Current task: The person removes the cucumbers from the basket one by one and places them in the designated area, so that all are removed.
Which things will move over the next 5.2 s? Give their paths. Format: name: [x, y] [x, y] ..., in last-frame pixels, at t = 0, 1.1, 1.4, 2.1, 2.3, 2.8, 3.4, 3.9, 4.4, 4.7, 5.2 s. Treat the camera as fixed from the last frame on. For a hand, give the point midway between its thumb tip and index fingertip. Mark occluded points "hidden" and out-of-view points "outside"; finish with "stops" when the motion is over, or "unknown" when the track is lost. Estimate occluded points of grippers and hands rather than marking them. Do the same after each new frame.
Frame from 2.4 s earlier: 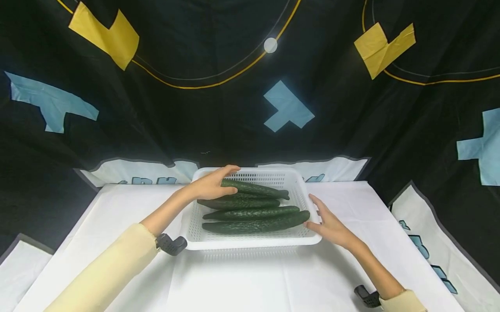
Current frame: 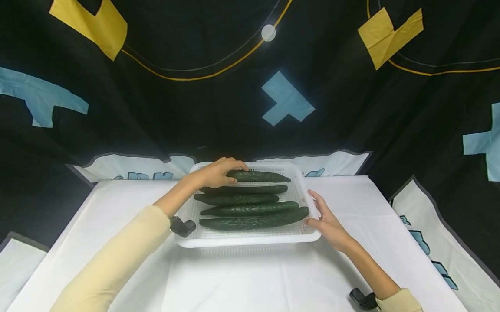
dark green cucumber: [244, 176] [159, 190] [149, 202] [154, 219] [156, 223] [153, 227] [154, 227] [170, 198] stops
left hand: [237, 177] [159, 184] [146, 195] [152, 206] [153, 210] [151, 213] [150, 214] [154, 189] [211, 172] [230, 173] [240, 178]

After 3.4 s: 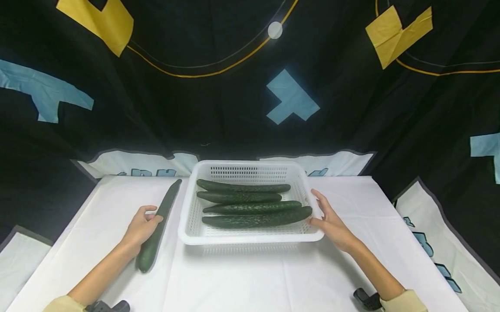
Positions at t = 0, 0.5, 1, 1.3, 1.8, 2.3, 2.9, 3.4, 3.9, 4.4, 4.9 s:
dark green cucumber: [243, 188] [243, 188] [243, 188] [243, 188] [243, 188] [243, 188] [245, 187] [244, 184] [242, 159] [222, 156] [178, 176]
left hand: [153, 211] [158, 186] [214, 170] [233, 171] [243, 177] [244, 186] [244, 186] [245, 182] [245, 157] [220, 151] [176, 164]

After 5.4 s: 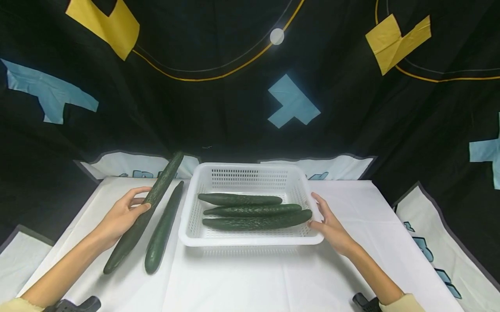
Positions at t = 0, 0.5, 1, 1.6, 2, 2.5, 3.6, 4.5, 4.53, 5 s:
dark green cucumber: [146, 212] [142, 229] [143, 232] [146, 231] [149, 232] [149, 232] [166, 205] stops
left hand: [147, 195] [142, 210] [144, 212] [148, 214] [149, 214] [146, 211] [231, 180] [242, 197] stops

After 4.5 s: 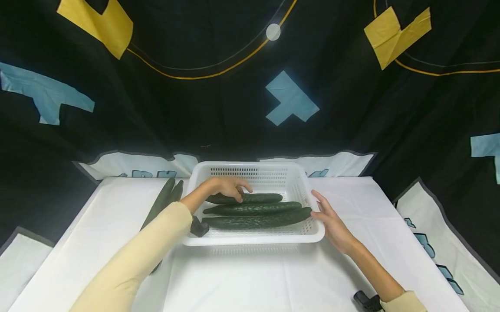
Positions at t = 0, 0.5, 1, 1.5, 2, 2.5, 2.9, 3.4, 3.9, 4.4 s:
dark green cucumber: [242, 198] [243, 198] [245, 194] [240, 181] [204, 174] [158, 190] [135, 208] [130, 223] [134, 225] [134, 225]
left hand: [241, 197] [242, 198] [244, 194] [242, 179] [209, 168] [162, 178] [139, 193] [133, 208] stops

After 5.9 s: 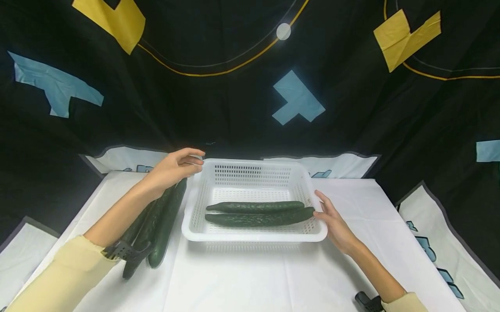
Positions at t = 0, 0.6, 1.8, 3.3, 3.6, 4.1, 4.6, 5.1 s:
dark green cucumber: [255, 207] [255, 207] [257, 207] [241, 163] [211, 170] [154, 196] [121, 215] [121, 221]
left hand: [198, 162] [255, 176] [261, 204] [244, 152] [215, 156] [162, 173] [129, 193] [125, 200]

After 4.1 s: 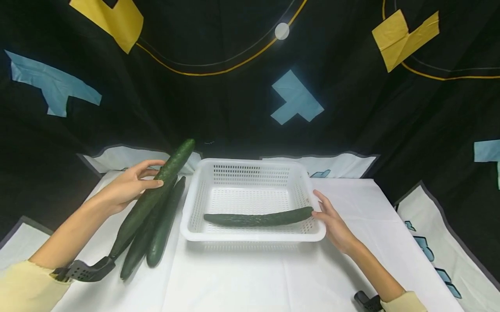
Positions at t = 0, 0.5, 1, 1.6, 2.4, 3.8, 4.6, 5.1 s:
dark green cucumber: [152, 196] [119, 215] [119, 221] [120, 221] [115, 226] stops
dark green cucumber: [259, 220] [259, 220] [259, 220] [259, 220] [259, 220] [259, 220] [260, 214] [260, 205]
left hand: [160, 173] [127, 193] [124, 200] [121, 199] [172, 179] [260, 215] [257, 213] [257, 204]

